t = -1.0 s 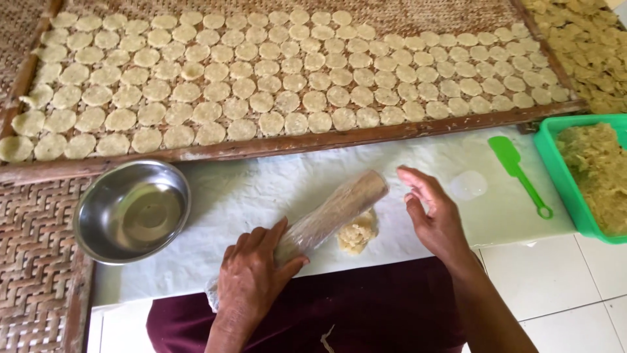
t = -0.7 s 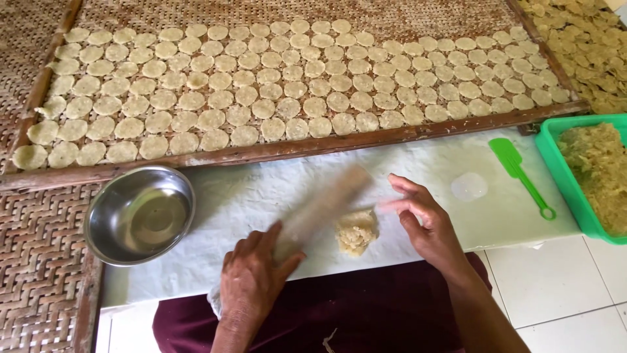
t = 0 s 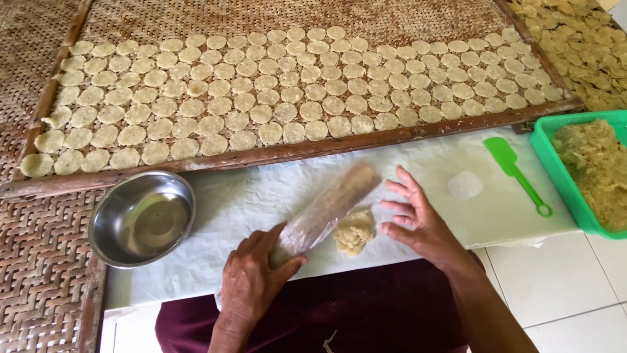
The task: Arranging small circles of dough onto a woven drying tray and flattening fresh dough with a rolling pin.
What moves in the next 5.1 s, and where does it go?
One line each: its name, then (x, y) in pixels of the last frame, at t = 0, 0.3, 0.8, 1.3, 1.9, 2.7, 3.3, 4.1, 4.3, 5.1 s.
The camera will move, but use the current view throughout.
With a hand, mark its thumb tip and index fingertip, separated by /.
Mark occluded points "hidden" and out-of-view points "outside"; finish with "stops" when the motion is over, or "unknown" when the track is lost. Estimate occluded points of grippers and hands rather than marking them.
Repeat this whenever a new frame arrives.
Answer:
plastic-wrapped wooden rolling pin: (300, 235) (314, 242) (327, 226) (328, 237) (325, 229) (274, 201) (283, 215) (315, 246) (318, 233) (316, 215)
lump of yellow dough: (354, 232) (354, 232) (354, 232) (354, 232) (354, 232) (338, 224) (340, 222) stops
left hand: (304, 265)/(285, 222) (312, 265)/(303, 221) (339, 208)/(316, 180) (329, 226)/(313, 188) (323, 251)/(318, 204) (271, 234)/(245, 195) (282, 243)/(261, 205) (313, 267)/(308, 224) (326, 249)/(314, 211) (305, 180)/(291, 144)
right hand: (385, 222)/(404, 168) (415, 202)/(418, 165) (372, 182)/(369, 157) (372, 204)/(376, 172) (377, 241)/(365, 196) (345, 239)/(346, 228) (364, 227)/(335, 212) (372, 207)/(363, 186) (361, 200)/(356, 174) (358, 170)/(351, 145)

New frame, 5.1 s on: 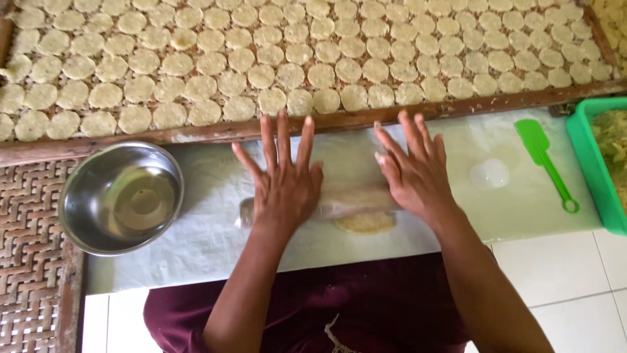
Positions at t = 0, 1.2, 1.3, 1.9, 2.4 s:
plastic-wrapped wooden rolling pin: (331, 204) (331, 182) (330, 193) (333, 220) (337, 248)
left hand: (321, 164)/(308, 121) (312, 137)/(306, 90) (315, 150)/(308, 103) (327, 239)/(330, 182) (349, 258)/(331, 206)
right hand: (383, 156)/(378, 126) (372, 131)/(375, 99) (369, 141)/(372, 106) (385, 234)/(375, 185) (381, 262)/(386, 210)

